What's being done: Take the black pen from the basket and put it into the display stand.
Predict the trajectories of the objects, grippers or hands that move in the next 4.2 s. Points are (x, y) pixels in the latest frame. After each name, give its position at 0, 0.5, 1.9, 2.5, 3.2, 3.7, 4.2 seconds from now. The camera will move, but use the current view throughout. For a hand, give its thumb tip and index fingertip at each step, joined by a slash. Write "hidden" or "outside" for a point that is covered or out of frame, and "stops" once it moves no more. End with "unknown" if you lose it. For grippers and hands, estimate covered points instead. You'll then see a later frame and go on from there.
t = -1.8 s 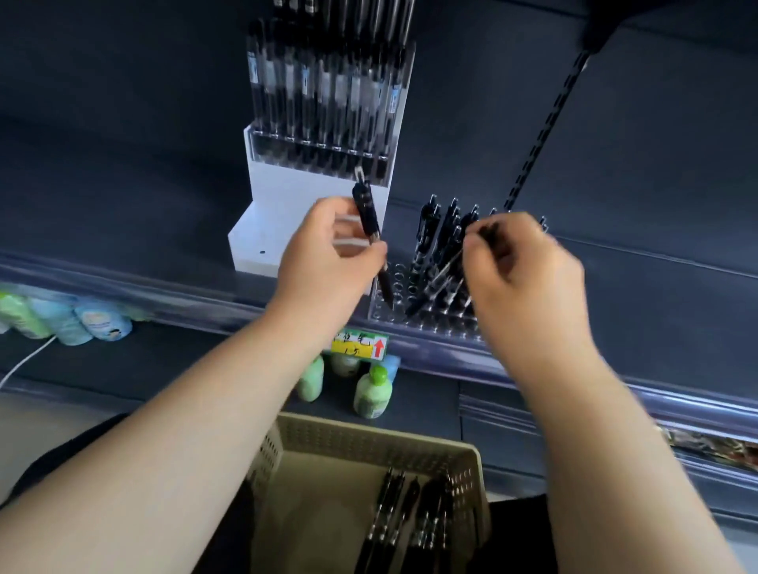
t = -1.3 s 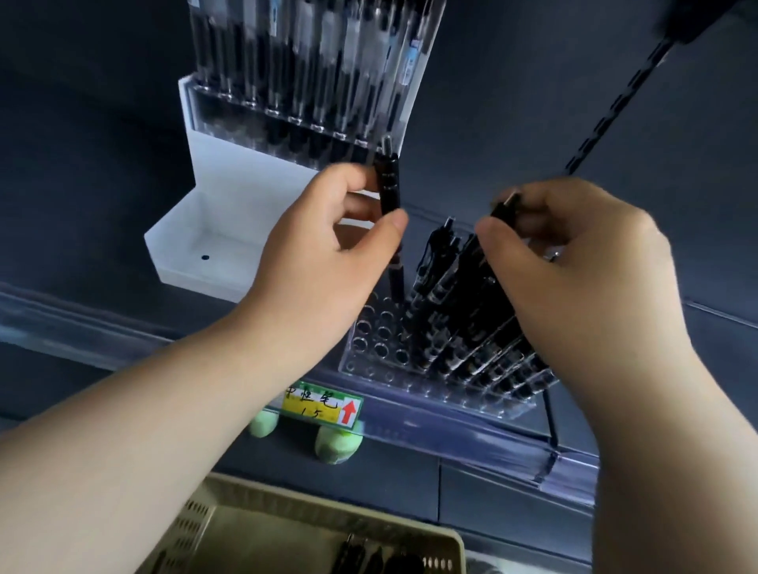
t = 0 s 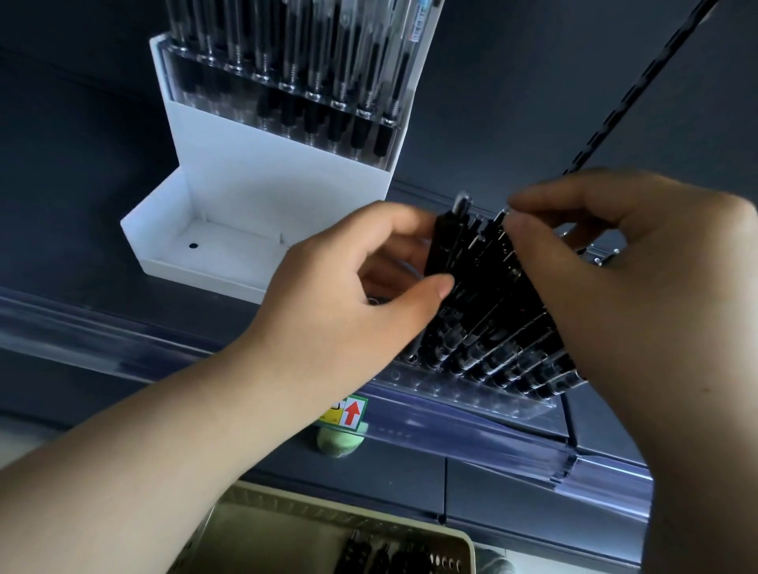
black retractable pen: (436, 275) (433, 308) hidden hidden hidden hidden hidden
black retractable pen: outside outside outside outside outside outside (373, 203)
left hand: (459, 286)/(466, 236) (465, 313)/(461, 278) (313, 545)/(329, 517) outside outside (352, 491)/(356, 451) (380, 211)/(384, 168)
right hand: (502, 211)/(489, 199) (527, 200)/(511, 205) outside outside outside/(373, 559) (416, 495)/(424, 529) outside

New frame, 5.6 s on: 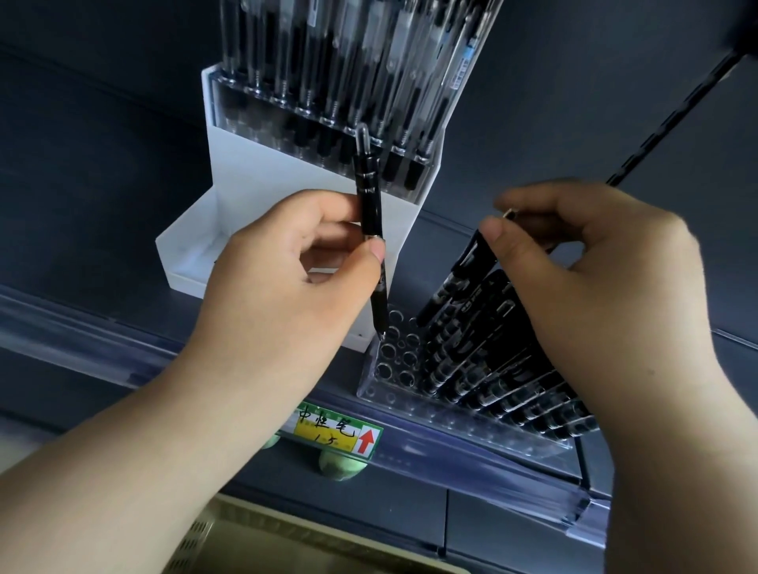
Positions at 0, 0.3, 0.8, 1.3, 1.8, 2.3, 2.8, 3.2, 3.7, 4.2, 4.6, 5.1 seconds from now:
black retractable pen: (373, 232) (377, 236) (384, 235) (427, 268) (430, 267) (438, 287) (426, 326) (420, 340) hidden hidden hidden hidden
black retractable pen: (462, 272) (452, 281) (440, 286) stops
left hand: (393, 239)/(402, 214) (397, 242)/(404, 220) (400, 243)/(409, 217) (432, 268)/(441, 238) (431, 268)/(444, 244) (438, 288)/(447, 260) (440, 303)/(440, 288) (431, 305)/(432, 281) (360, 262)/(387, 231) (363, 456)/(373, 441) outside/(340, 560) outside
right hand: (482, 218)/(483, 199) (472, 228)/(482, 199) (509, 200)/(509, 260) (521, 200)/(499, 261) (516, 204)/(497, 262) (507, 211)/(475, 235) (511, 220)/(482, 248) (507, 214)/(481, 250) (515, 213)/(489, 248) (426, 460)/(407, 421) outside outside

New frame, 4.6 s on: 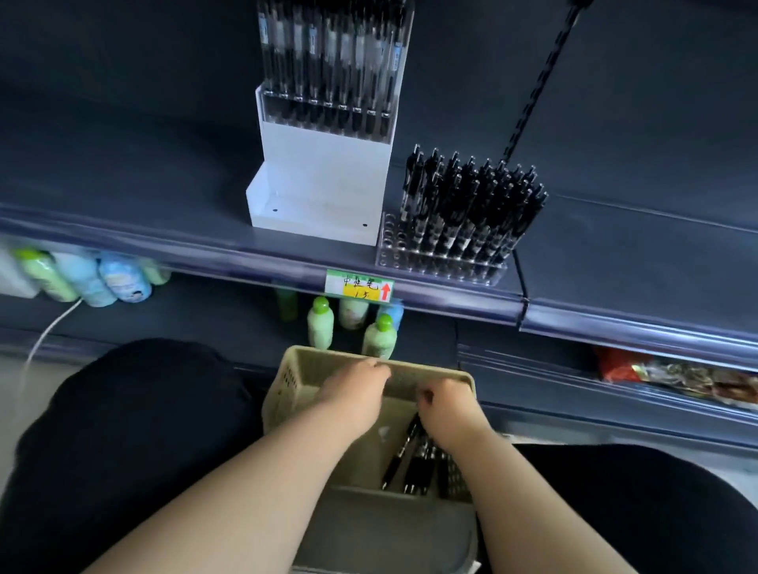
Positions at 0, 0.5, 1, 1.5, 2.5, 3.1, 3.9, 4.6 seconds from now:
black retractable pen: hidden (399, 450) (387, 441) (393, 415) (368, 167) (368, 164) (368, 164) (408, 212)
black retractable pen: hidden (411, 453) (398, 446) (405, 415) (442, 156) (422, 167) (407, 188) hidden
left hand: (374, 383)/(386, 372) (386, 429)/(381, 432) (395, 443)/(388, 446) (390, 412)/(390, 399) (381, 186)/(378, 147) (380, 165)/(380, 150) (378, 169)/(374, 152) (422, 216)/(414, 211)
right hand: (422, 392)/(416, 395) (423, 430)/(424, 428) (384, 435)/(398, 450) (400, 399)/(409, 393) (458, 133)/(473, 104) (436, 134)/(427, 126) (415, 162)/(414, 157) (433, 144)/(426, 145)

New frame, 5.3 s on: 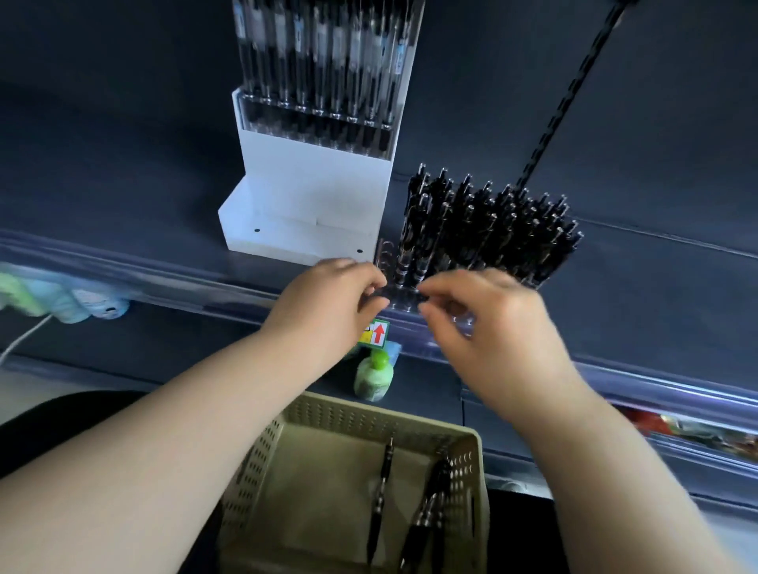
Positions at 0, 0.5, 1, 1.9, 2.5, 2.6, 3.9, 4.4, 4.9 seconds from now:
black retractable pen: (380, 501) (380, 501) (380, 501) (380, 501) (366, 499) (364, 498) (335, 307) (365, 169) (340, 174)
black retractable pen: (424, 517) (424, 517) (419, 516) (409, 514) (389, 497) (383, 499) (428, 368) (427, 134) (399, 166)
black retractable pen: hidden hidden hidden hidden (384, 510) (388, 499) (392, 478) stops
left hand: (382, 295)/(383, 281) (350, 457)/(359, 448) (368, 480)/(377, 483) (392, 491)/(393, 491) (378, 495)/(375, 496) (373, 492)/(371, 496) (342, 308)/(338, 278) (372, 159)/(364, 132) (346, 166)/(343, 144)
right hand: (425, 304)/(419, 286) (444, 483)/(440, 473) (428, 478)/(429, 469) (421, 499)/(434, 480) (381, 484)/(390, 500) (376, 483)/(382, 505) (458, 333)/(476, 324) (454, 92)/(473, 62) (408, 138)/(414, 102)

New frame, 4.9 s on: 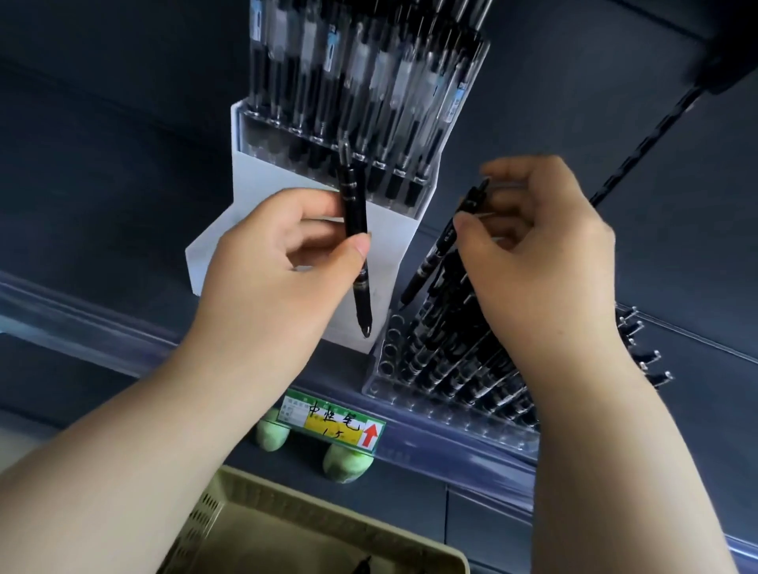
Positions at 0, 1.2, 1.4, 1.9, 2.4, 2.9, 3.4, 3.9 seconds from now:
black retractable pen: (356, 237) (383, 252) (407, 265) (417, 297) (413, 319) hidden hidden hidden
black retractable pen: (442, 246) (420, 283) hidden hidden hidden hidden hidden hidden
black retractable pen: (362, 566) (362, 566) (362, 566) (362, 566) (362, 566) (362, 566) (362, 566) outside
left hand: (369, 235)/(372, 207) (395, 253)/(400, 223) (412, 271)/(420, 246) (419, 300)/(414, 287) (422, 303)/(414, 292) (385, 351)/(396, 328) outside/(341, 572) outside
right hand: (457, 210)/(477, 169) (452, 234)/(430, 240) (473, 218)/(452, 231) (500, 230)/(474, 242) (490, 231)/(469, 248) (466, 383)/(445, 375) outside outside

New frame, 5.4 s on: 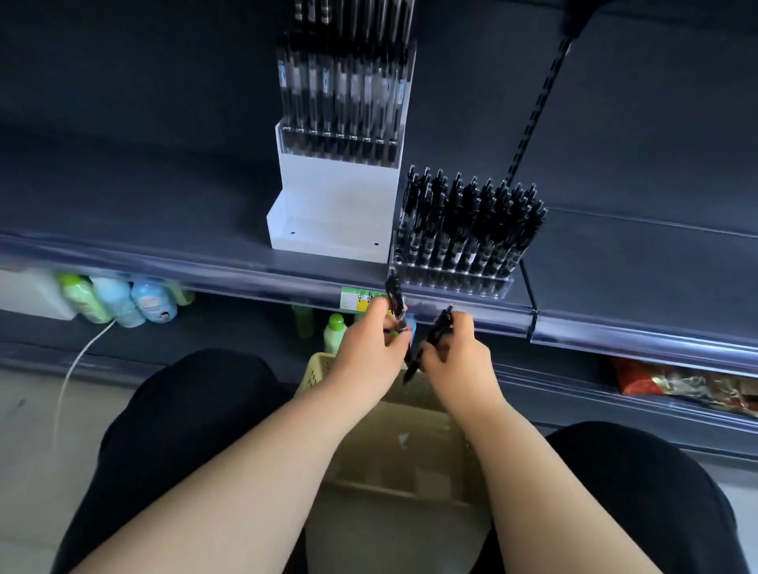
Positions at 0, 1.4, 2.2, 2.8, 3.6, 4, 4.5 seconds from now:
black retractable pen: (398, 310) (356, 188) (379, 196) (406, 233) stops
black retractable pen: (429, 343) (435, 218) (419, 243) hidden hidden hidden hidden
left hand: (410, 328)/(398, 321) (365, 188)/(363, 172) (384, 190)/(383, 182) (410, 229)/(402, 223) (404, 256)/(390, 250) (416, 268)/(384, 271) (429, 270)/(390, 272)
right hand: (426, 342)/(438, 323) (416, 157)/(419, 147) (411, 172)/(401, 178) (434, 170)/(422, 169) (477, 277)/(512, 295) (506, 288)/(520, 265) (483, 285)/(513, 281)

